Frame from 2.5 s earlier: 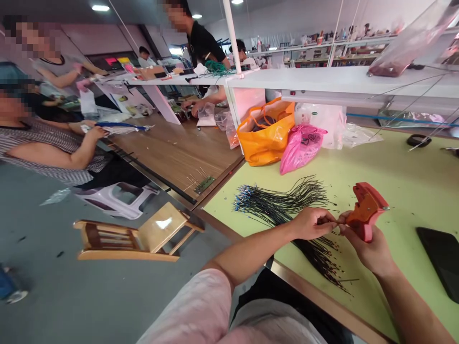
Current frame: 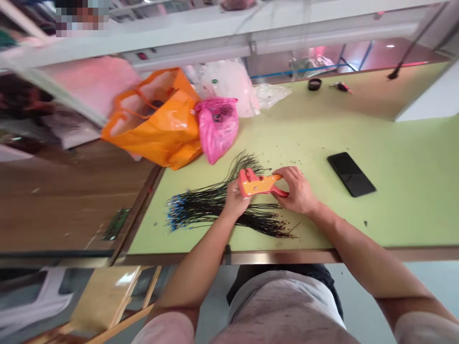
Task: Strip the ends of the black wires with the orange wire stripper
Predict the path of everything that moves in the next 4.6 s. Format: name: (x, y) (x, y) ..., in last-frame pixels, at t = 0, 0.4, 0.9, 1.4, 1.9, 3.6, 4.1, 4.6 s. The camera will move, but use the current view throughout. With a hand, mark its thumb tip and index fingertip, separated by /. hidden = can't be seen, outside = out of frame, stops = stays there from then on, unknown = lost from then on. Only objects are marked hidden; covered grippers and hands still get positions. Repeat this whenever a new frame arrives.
orange and red wire stripper: (260, 185) (278, 173) (279, 172) (282, 171) (265, 178) (258, 188) stops
single black wire: hidden (258, 180) (264, 181) (267, 181) (252, 186) hidden hidden hidden
left hand: (269, 187)/(258, 185) (266, 182)/(266, 182) (269, 184)/(273, 184) (273, 183)/(270, 184) (263, 184)/(259, 180) (245, 177)/(246, 183) unknown
right hand: (274, 190)/(274, 177) (276, 185)/(282, 172) (274, 183)/(282, 172) (274, 183)/(280, 172) (269, 190)/(274, 176) (269, 192)/(270, 177) (268, 195)/(273, 185) (268, 191)/(273, 176)

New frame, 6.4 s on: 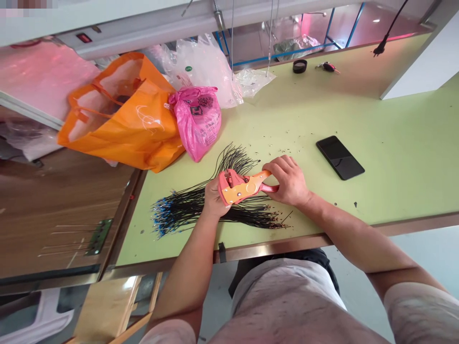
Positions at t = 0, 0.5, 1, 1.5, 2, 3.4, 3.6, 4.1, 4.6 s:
orange and red wire stripper: (245, 187) (244, 187) (245, 187) (244, 187) (252, 181) (251, 174) (247, 181) stops
left hand: (231, 179)/(235, 180) (233, 174)/(234, 181) (232, 177)/(232, 181) (229, 178)/(231, 182) (246, 188)/(241, 187) (242, 177)/(238, 180) (243, 180)/(239, 178) (244, 180)/(239, 177) (248, 184)/(237, 184)
right hand: (255, 184)/(262, 173) (254, 184)/(257, 167) (255, 185)/(257, 168) (257, 186)/(260, 175) (261, 181)/(272, 184) (260, 181)/(262, 166) stops

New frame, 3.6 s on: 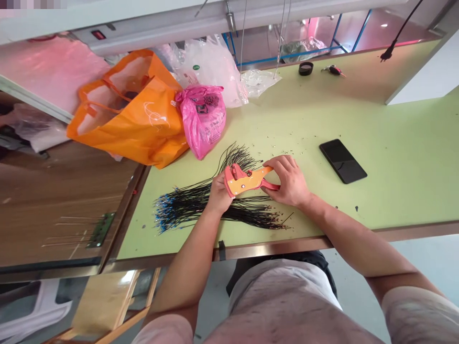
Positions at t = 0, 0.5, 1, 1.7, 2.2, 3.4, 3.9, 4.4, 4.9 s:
left hand: (246, 179)/(241, 177) (247, 180)/(241, 176) (250, 184)/(239, 183) (251, 188)/(239, 182) (246, 181)/(239, 181) unknown
right hand: (261, 183)/(263, 167) (260, 183)/(262, 166) (260, 182)/(263, 166) (261, 177)/(269, 178) (259, 183)/(263, 166) (259, 182)/(265, 166) (260, 182)/(264, 166) (261, 180)/(270, 178) (259, 184)/(263, 166)

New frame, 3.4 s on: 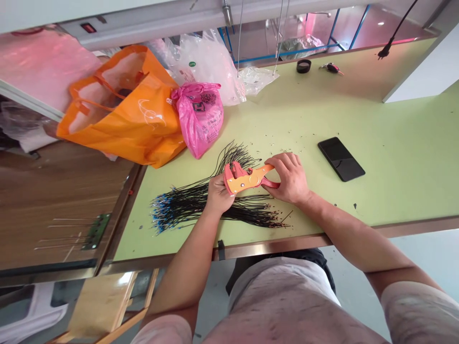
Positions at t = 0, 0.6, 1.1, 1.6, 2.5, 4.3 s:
right hand: (256, 181)/(263, 165) (258, 180)/(262, 164) (259, 179)/(268, 177) (257, 182)/(261, 164) (256, 182)/(263, 171) (258, 182)/(267, 181)

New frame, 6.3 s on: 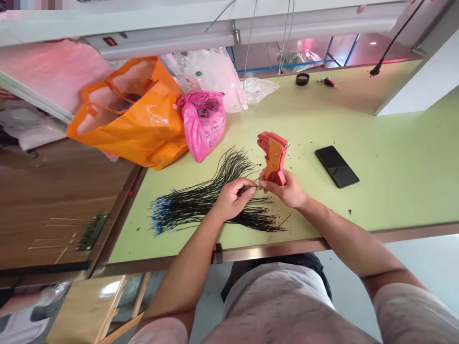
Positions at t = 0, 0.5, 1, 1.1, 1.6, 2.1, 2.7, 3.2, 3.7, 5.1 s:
orange and red wire stripper: (275, 158) (283, 151) (281, 156) (281, 157) (288, 152) (279, 161) (250, 180) (271, 159) (257, 168) (248, 184)
single black wire: (256, 186) (256, 184) (259, 183) (259, 184) (260, 182) (253, 180) (232, 188) (252, 181) (249, 178) hidden
left hand: (256, 188)/(256, 191) (255, 187)/(255, 188) (259, 187)/(261, 187) (259, 187)/(261, 187) (259, 184)/(260, 186) (250, 178)/(254, 180) (251, 184)/(245, 180) (251, 182)/(252, 182) (249, 179)/(248, 179) (247, 182)/(241, 180)
right hand: (256, 187)/(264, 183) (263, 176)/(267, 172) (260, 183)/(266, 181) (259, 184)/(266, 182) (265, 176)/(268, 174) (258, 186)/(262, 182) (259, 191)/(260, 176) (259, 180)/(265, 172) (260, 184)/(263, 173) (260, 187)/(260, 175)

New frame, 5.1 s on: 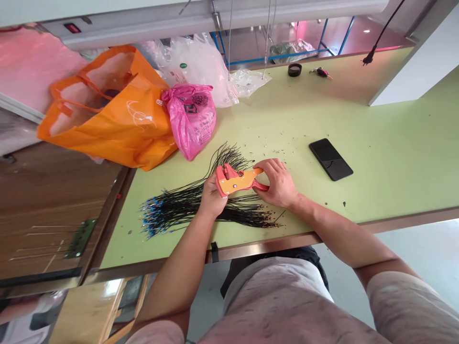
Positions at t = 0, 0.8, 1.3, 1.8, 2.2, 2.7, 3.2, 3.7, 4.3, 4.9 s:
left hand: (237, 179)/(232, 177) (242, 183)/(237, 180) (240, 183)/(239, 178) (236, 183)/(233, 179) (233, 184)/(232, 182) (235, 186)/(234, 182) (235, 184)/(234, 181) (229, 176)/(231, 181) (232, 186)/(230, 182) (229, 174)/(230, 180)
right hand: (252, 183)/(252, 171) (258, 183)/(255, 170) (256, 181)/(255, 168) (251, 181)/(253, 168) (250, 181)/(254, 168) (250, 181)/(259, 178) (250, 183)/(253, 170) stops

